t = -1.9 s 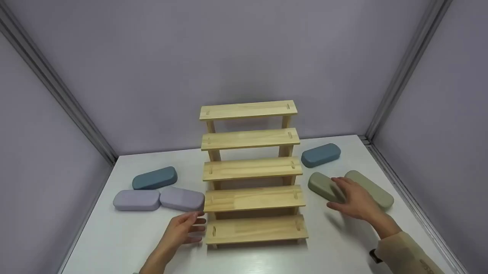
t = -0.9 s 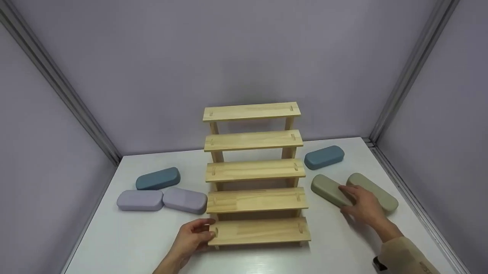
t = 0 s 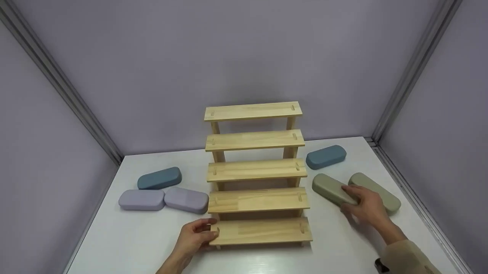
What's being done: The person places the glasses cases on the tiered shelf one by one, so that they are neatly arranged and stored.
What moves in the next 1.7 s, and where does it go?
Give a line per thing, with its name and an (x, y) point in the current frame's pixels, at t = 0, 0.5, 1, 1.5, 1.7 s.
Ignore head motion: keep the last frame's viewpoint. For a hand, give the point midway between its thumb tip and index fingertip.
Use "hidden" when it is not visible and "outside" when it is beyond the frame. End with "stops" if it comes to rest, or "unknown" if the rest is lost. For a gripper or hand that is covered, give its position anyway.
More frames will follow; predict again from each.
green glasses case: (334, 190) (336, 183) (344, 164) (332, 141) (310, 132)
right hand: (342, 194) (342, 186) (352, 168) (341, 146) (323, 138)

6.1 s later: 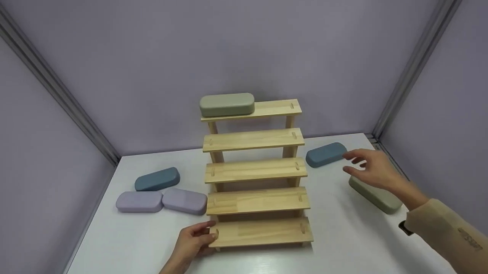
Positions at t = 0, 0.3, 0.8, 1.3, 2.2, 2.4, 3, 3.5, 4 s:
green glasses case: (375, 194) (375, 194) (375, 194) (373, 190) (372, 189) (372, 189) (371, 188) (366, 179) (361, 163)
right hand: (342, 162) (362, 176) (374, 191) (377, 196) (378, 195) (378, 195) (374, 190) (370, 182) (365, 167)

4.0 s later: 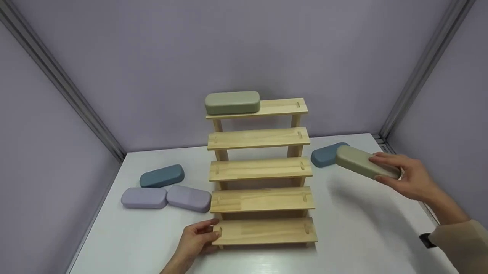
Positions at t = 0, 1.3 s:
green glasses case: (368, 164) (311, 102)
right hand: (372, 168) (317, 105)

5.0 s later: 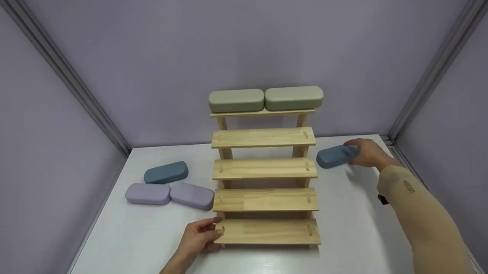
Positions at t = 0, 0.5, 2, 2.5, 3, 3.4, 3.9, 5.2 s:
blue glasses case: (338, 155) (335, 156) (335, 155) (339, 151) (345, 154) (355, 156) (365, 153) (301, 132)
right hand: (346, 152) (339, 155) (343, 156) (346, 153) (352, 157) (361, 159) (373, 157) (311, 133)

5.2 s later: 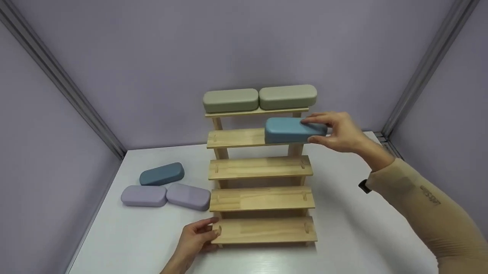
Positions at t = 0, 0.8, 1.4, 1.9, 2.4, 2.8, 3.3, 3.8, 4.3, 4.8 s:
blue glasses case: (296, 130) (286, 131) stops
right hand: (305, 131) (296, 132) (296, 132) (301, 131) (319, 140) (323, 172) (315, 215) (311, 221) stops

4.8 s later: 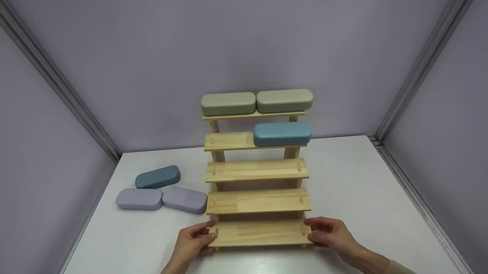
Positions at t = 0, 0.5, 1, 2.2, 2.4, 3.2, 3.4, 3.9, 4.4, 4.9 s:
blue glasses case: (158, 177) (158, 177) (158, 177) (162, 176) (162, 175) (170, 173) (171, 172) (168, 172) (164, 171) (162, 162)
left hand: (217, 227) (209, 226) (190, 209) (163, 173) (160, 172) (166, 174) (168, 171) (167, 171) (164, 173) (161, 166)

